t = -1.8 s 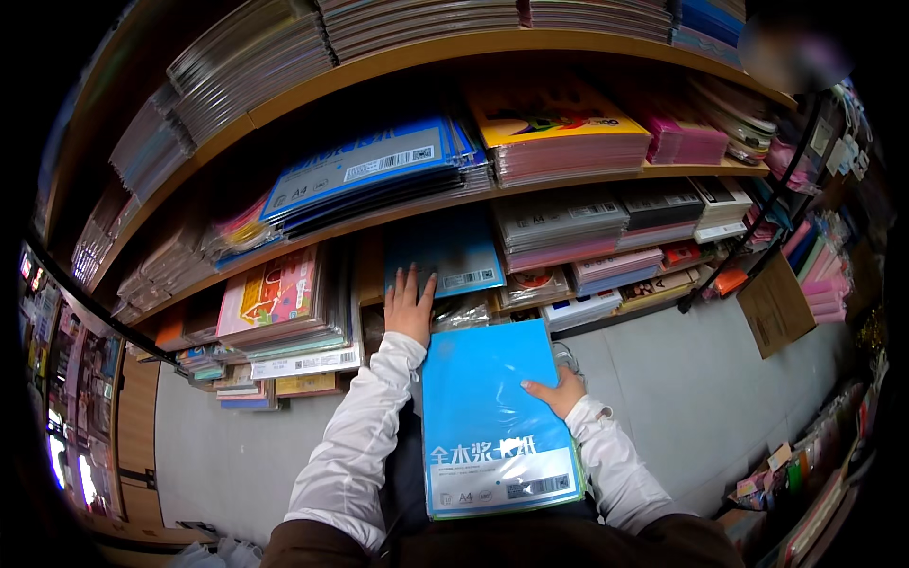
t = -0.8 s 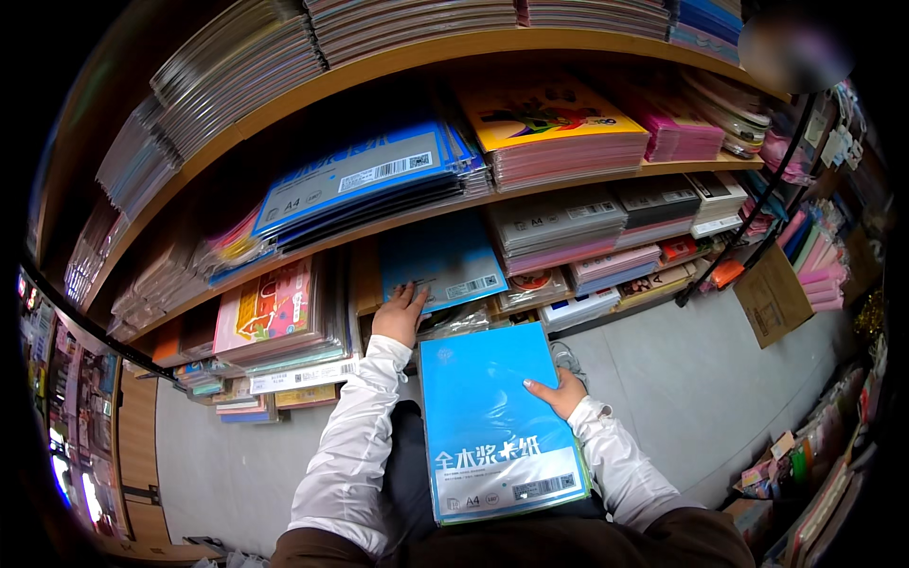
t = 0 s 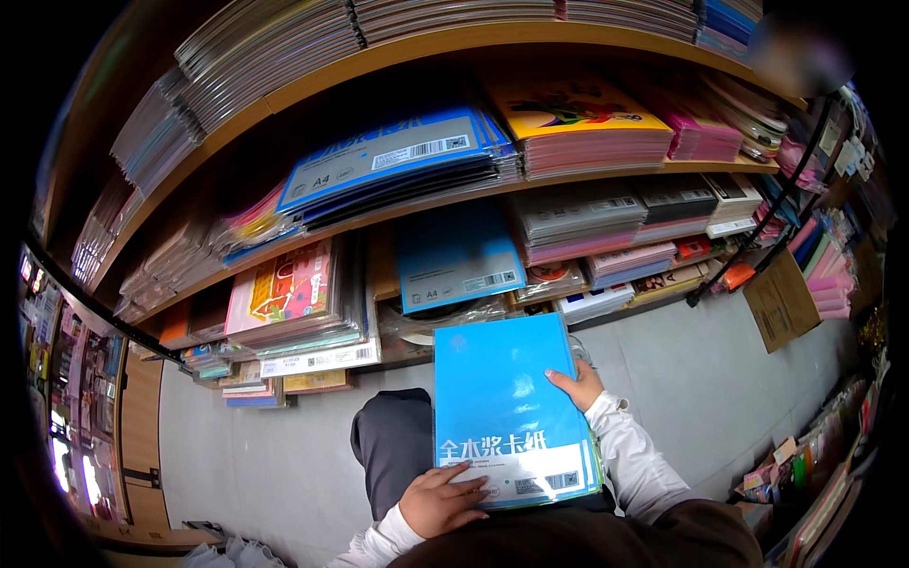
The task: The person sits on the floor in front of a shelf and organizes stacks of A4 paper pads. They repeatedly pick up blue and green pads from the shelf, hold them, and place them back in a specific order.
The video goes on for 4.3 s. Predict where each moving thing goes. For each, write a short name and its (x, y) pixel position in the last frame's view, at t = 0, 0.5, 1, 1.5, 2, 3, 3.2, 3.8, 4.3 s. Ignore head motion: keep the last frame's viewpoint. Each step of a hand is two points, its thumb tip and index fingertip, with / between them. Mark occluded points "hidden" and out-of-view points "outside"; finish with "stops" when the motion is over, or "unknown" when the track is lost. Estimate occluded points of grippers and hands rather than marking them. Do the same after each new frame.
blue A4 paper pad: (457, 260) (460, 254) (463, 286) (507, 406) (508, 409) (507, 406) (508, 407) hidden hidden
blue A4 paper pad: hidden hidden hidden (459, 252) (461, 249) (458, 251) (458, 251) (504, 405) (508, 406)
left hand: (477, 508)/(487, 490) (443, 309)/(443, 279) (432, 361)/(444, 337) (480, 506)/(490, 485) (450, 302)/(442, 270) (436, 301)/(436, 288) (428, 306)/(432, 292) (474, 509)/(477, 492) (443, 320)/(440, 288)

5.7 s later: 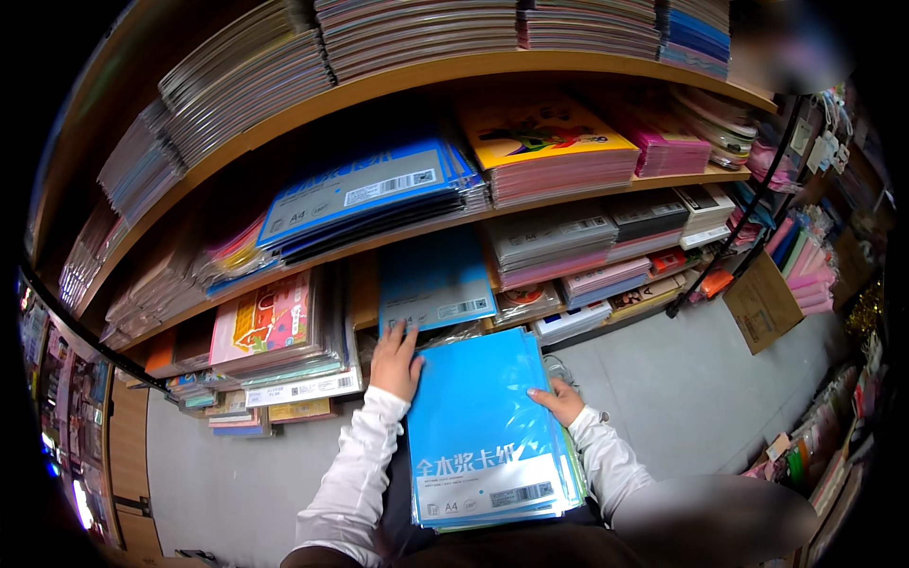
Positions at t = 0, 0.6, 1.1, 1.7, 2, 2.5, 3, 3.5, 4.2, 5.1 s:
stack of blue and green A4 paper pads: (496, 432) (493, 430) (497, 448) (505, 436) (527, 430) (547, 431) (535, 436) (522, 432) (525, 425) (518, 426)
blue A4 paper pad: (484, 426) (479, 427) (486, 448) hidden hidden hidden (534, 434) (519, 432) (521, 428) (513, 428)
blue A4 paper pad: (435, 281) (437, 284) (448, 344) (479, 428) (510, 410) (543, 420) (433, 388) (435, 306) (436, 278) (435, 272)
left hand: (418, 358)/(413, 327) (407, 333)/(412, 311) (404, 423)/(418, 399) (460, 532)/(462, 501) (479, 491)/(427, 431) (473, 479)/(471, 443) (385, 453)/(373, 422) (386, 341)/(373, 323) (415, 320)/(419, 292) (430, 311)/(416, 279)
right hand: (530, 393)/(535, 386) (527, 393)/(527, 387) (528, 393)/(528, 389) (557, 388)/(553, 382) (600, 392)/(594, 385) (613, 405)/(605, 383) (579, 399)/(571, 379) (586, 401)/(578, 380) (590, 403)/(581, 380) (579, 399)/(571, 379)

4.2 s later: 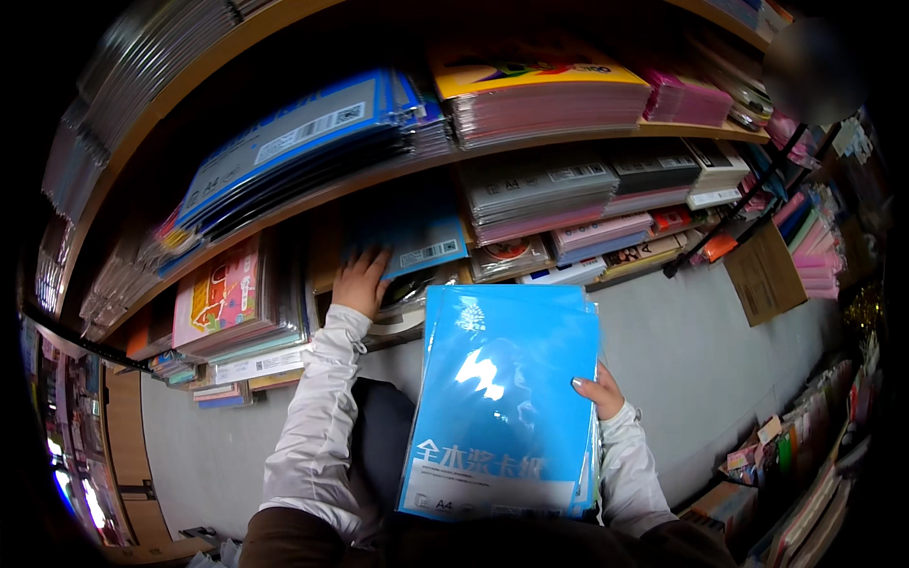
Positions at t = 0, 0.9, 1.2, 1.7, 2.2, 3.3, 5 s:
stack of blue and green A4 paper pads: (504, 402) (497, 401) (495, 401) (497, 403) (532, 408) (499, 401) (495, 399)
blue A4 paper pad: hidden hidden hidden hidden (539, 403) (498, 398) (495, 396)
blue A4 paper pad: (501, 402) (494, 401) (491, 402) (484, 407) (424, 385) (402, 257) (394, 223)
left hand: (384, 280)/(387, 248) (400, 268)/(384, 233) (389, 302)/(372, 268) (431, 473)/(413, 451) (371, 442)/(362, 423) (394, 326)/(386, 288) (391, 304)/(371, 270)
right hand: (578, 382)/(569, 351) (566, 375)/(558, 349) (564, 373)/(556, 347) (567, 371)/(556, 349) (564, 376)/(559, 354) stops

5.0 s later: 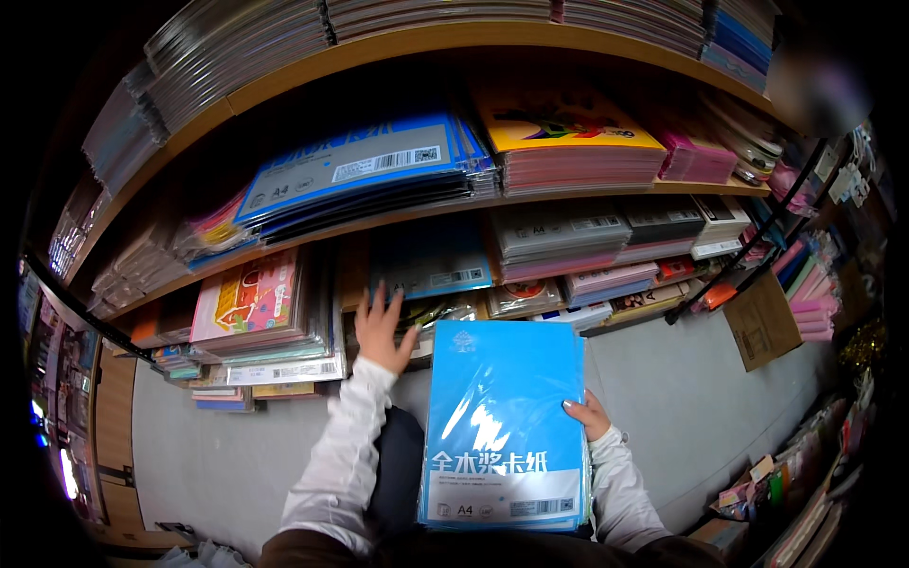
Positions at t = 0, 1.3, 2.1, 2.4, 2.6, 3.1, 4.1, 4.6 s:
stack of blue and green A4 paper pads: (504, 426) (520, 436) (506, 431) (505, 426) stops
blue A4 paper pad: hidden (518, 433) (506, 430) (505, 425) stops
blue A4 paper pad: (504, 423) (418, 374) (439, 290) (436, 271) (436, 257) (435, 255) (424, 257) (420, 259)
left hand: (414, 329)/(399, 295) (356, 407)/(353, 405) (427, 369)/(412, 314) (421, 335)/(409, 287) (419, 312)/(406, 269) (418, 306)/(406, 258) (436, 297)/(425, 268) (436, 295)/(427, 267)

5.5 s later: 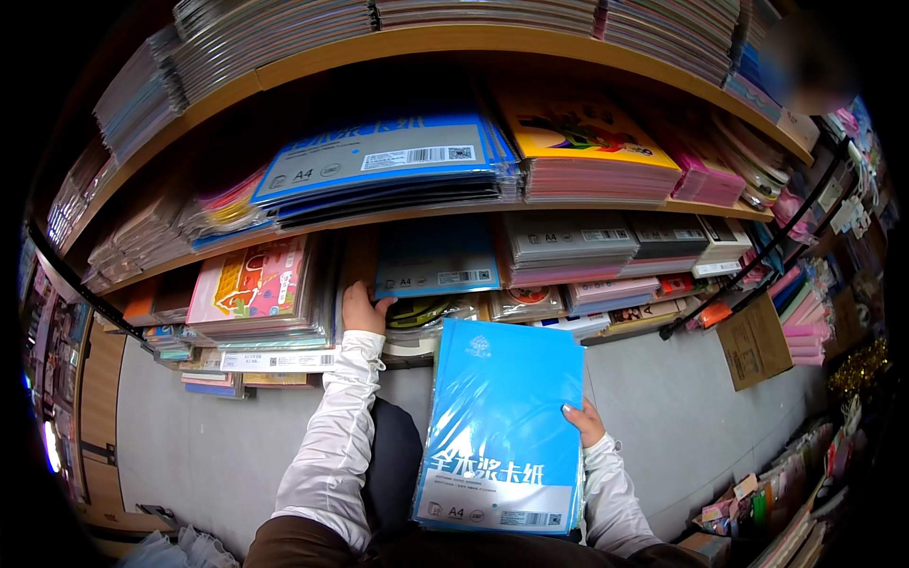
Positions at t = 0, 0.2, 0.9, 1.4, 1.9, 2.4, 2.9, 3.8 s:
blue A4 paper pad: hidden hidden hidden hidden (515, 436) (505, 427) stops
blue A4 paper pad: (504, 426) (505, 426) (505, 429) (498, 427) (423, 358) (441, 282) (440, 276) (441, 258)
left hand: (389, 301)/(367, 289) (389, 299)/(369, 292) (453, 468)/(442, 429) (435, 470)/(421, 448) (365, 399)/(349, 372) (401, 318)/(384, 283) (420, 315)/(408, 280) (421, 294)/(410, 256)

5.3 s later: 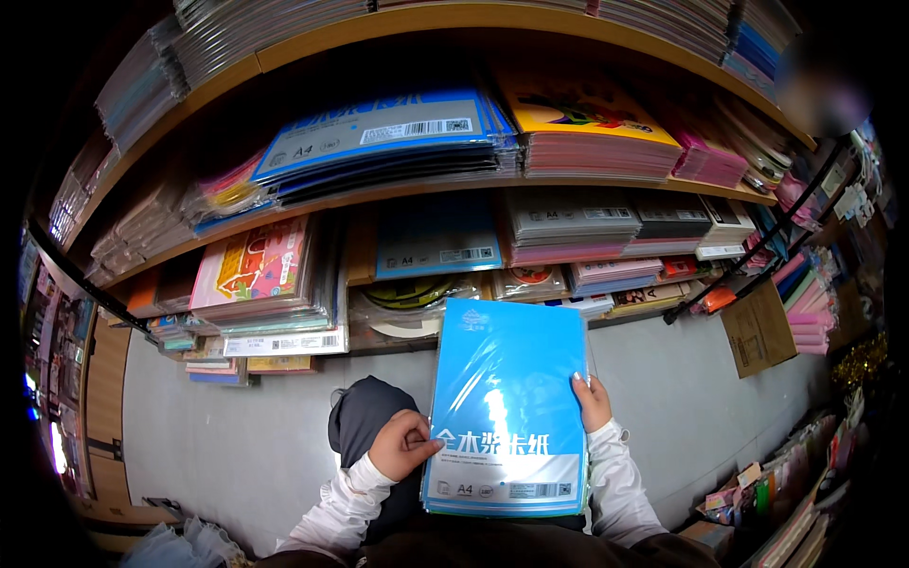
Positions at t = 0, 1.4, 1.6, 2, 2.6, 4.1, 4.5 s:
stack of blue and green A4 paper pads: (508, 408) (511, 419) (510, 414) (507, 413) (507, 413) (509, 415) (527, 420)
blue A4 paper pad: (508, 406) (425, 295) (438, 261) (440, 250) (445, 235) (436, 232) (436, 232)
blue A4 paper pad: hidden (511, 418) (510, 413) (507, 411) (507, 411) (502, 404) (430, 355)
left hand: (439, 448)/(426, 440) (367, 334)/(359, 317) (384, 278)/(373, 268) (417, 306)/(397, 270) (423, 275)/(403, 247) (441, 456)/(432, 435) (372, 408)/(363, 383)

